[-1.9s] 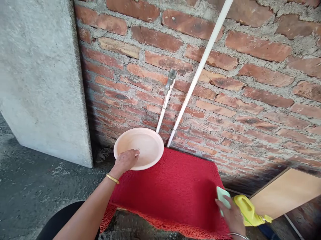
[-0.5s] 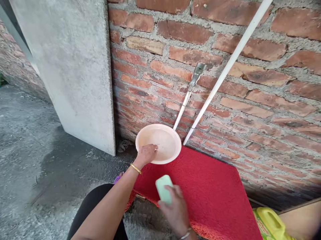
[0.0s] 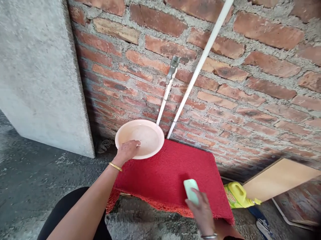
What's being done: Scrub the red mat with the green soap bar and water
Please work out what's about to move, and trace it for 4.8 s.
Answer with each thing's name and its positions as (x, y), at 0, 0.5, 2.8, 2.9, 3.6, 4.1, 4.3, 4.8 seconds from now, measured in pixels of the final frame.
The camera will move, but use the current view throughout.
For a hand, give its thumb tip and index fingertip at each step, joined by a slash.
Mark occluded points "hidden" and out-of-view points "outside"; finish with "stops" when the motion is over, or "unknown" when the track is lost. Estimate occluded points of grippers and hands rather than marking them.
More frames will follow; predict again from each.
light green soap bar: (192, 191) (197, 187) hidden (187, 150) (216, 158) (181, 148) (165, 147) (210, 159)
right hand: (188, 200)/(190, 191) (193, 193)/(194, 188) unknown

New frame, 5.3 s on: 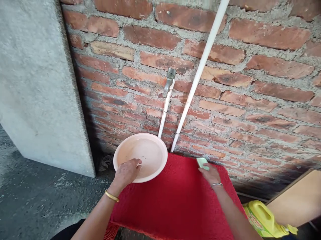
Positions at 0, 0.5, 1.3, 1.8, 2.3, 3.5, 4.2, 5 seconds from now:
light green soap bar: (203, 164) (183, 155) (185, 166) (189, 170) (239, 194) (167, 176) (193, 183) (250, 207)
right hand: (201, 168)/(202, 166) (183, 161)/(183, 156) (182, 170)/(185, 168) (188, 178)/(190, 173) (226, 192)/(230, 193) (165, 171)/(168, 169) (191, 180)/(191, 180) (244, 208)/(249, 210)

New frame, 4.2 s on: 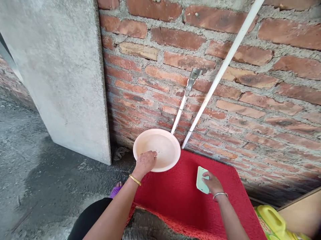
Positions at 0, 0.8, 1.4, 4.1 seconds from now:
light green soap bar: (203, 180) (261, 210) (150, 187) (243, 231)
right hand: (202, 177)/(202, 177) (255, 210)/(260, 212) (147, 201)/(149, 190) (226, 230)/(225, 223)

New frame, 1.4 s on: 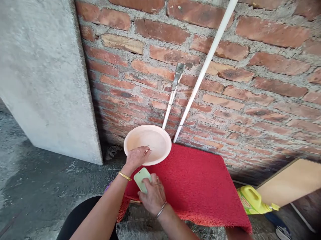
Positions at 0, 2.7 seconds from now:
light green soap bar: (143, 180) (226, 207)
right hand: (141, 194)/(142, 183) (213, 208)/(212, 204)

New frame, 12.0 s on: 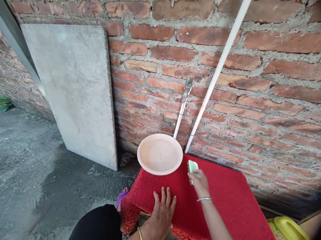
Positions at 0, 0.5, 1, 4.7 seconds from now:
light green soap bar: hidden (207, 179) (203, 195) (235, 232)
left hand: (176, 219)/(175, 196) (173, 214)/(176, 197) (163, 206)/(164, 200) (145, 181)/(141, 181)

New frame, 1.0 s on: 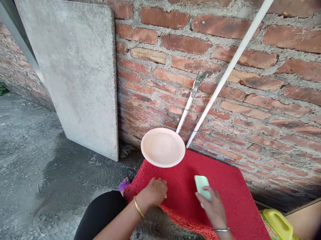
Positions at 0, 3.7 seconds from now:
light green soap bar: (203, 188) (231, 221)
left hand: (165, 196)/(165, 190) (147, 172)/(143, 172)
right hand: (200, 193)/(201, 191) (227, 229)/(228, 226)

